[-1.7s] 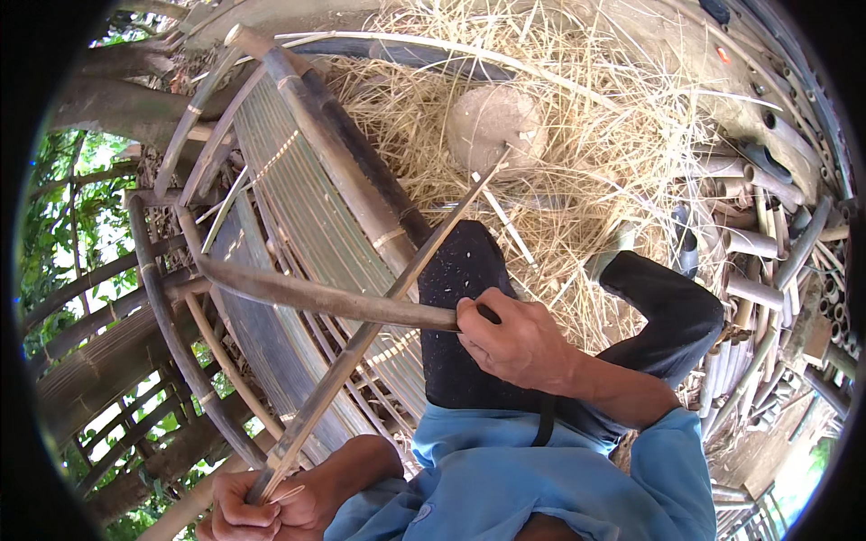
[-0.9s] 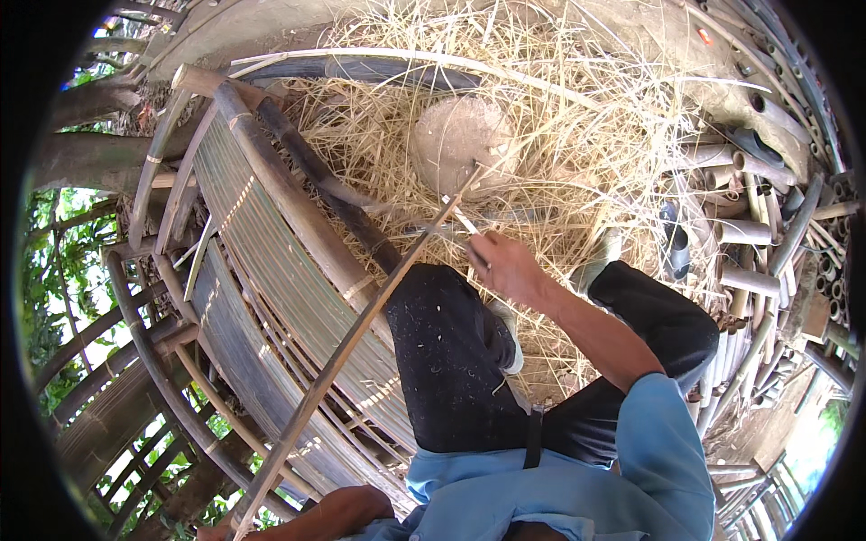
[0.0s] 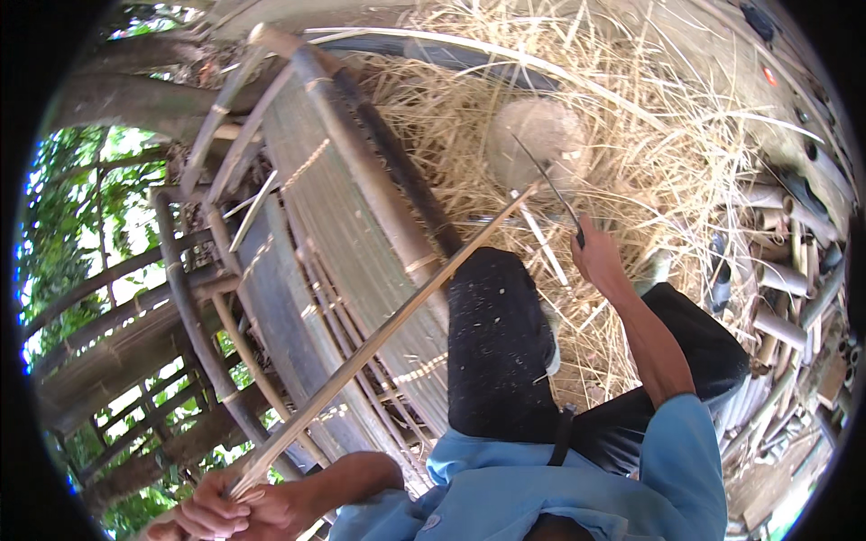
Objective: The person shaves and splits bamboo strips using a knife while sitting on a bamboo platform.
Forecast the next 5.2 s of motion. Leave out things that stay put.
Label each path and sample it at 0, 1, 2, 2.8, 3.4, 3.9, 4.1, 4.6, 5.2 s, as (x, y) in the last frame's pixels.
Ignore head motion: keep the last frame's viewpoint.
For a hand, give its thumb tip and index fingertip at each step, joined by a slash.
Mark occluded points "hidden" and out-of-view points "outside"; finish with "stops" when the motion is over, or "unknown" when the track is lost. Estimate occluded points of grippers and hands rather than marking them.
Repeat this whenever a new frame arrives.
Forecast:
machete knife: (552, 187) (467, 255) (564, 200) (356, 413) (493, 215) (503, 187) (553, 186) (465, 204) (506, 193)
long bamboo strip: (395, 322) (418, 319) (417, 290) (410, 370) (431, 351) (430, 297) (436, 285) (426, 276) (419, 274)
left hand: outside/(166, 539) outside outside outside outside outside outside outside outside/(204, 538)
right hand: (573, 238)/(580, 228) (538, 303)/(542, 292) (589, 240)/(590, 226) (490, 402)/(480, 391) (541, 269)/(546, 264) (543, 235)/(547, 227) (567, 221)/(567, 212) (524, 249)/(528, 238) (552, 231)/(553, 221)

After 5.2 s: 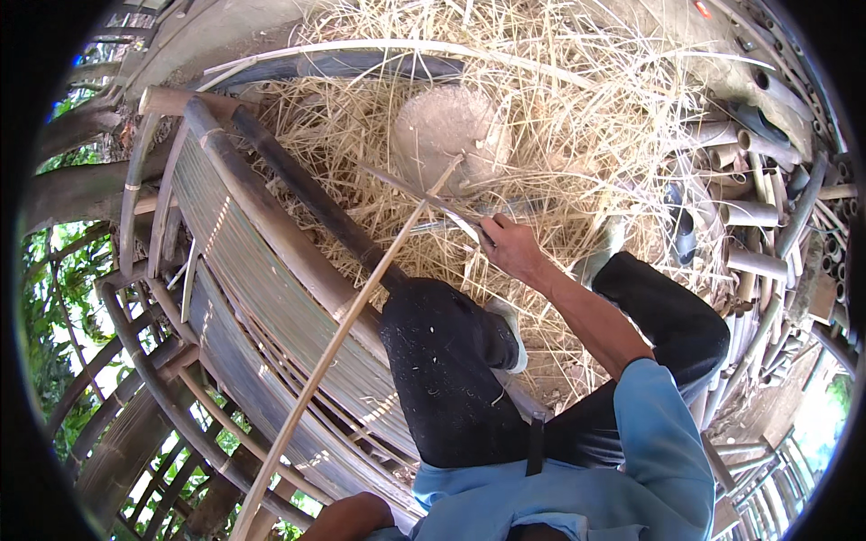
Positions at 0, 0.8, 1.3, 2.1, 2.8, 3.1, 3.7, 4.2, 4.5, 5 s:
machete knife: (430, 200) (426, 203) (499, 178) (558, 167) (677, 105) (379, 391) (469, 363) (533, 294) (567, 240) (551, 270)
long bamboo strip: (349, 319) (361, 322) (368, 317) (117, 292) (43, 327) (296, 391) (342, 405) (492, 247) (509, 247) (501, 295)
right hand: (488, 230)/(488, 219) (486, 242)/(486, 229) (539, 224)/(537, 212) (560, 193)/(569, 181) (661, 251)/(646, 253) (438, 458)/(511, 381) (469, 473)/(582, 338) (527, 391)/(582, 271) (598, 336)/(623, 263) (593, 340)/(613, 279)

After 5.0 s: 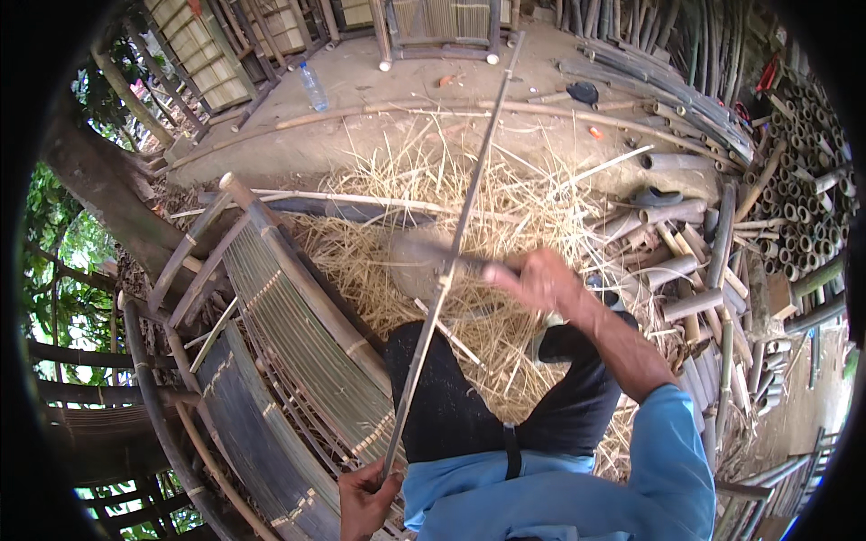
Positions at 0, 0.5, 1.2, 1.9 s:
machete knife: (467, 262) (448, 284) (421, 315) (445, 269)
long bamboo strip: (447, 277) (468, 294) (415, 307) (425, 285)
left hand: (401, 478)/(402, 470) (382, 528)/(387, 519) (421, 402)/(425, 385) (415, 427)/(422, 415)
right hand: (488, 276)/(508, 278) (558, 178)/(572, 190) (447, 349)/(472, 334) (459, 293)/(478, 280)

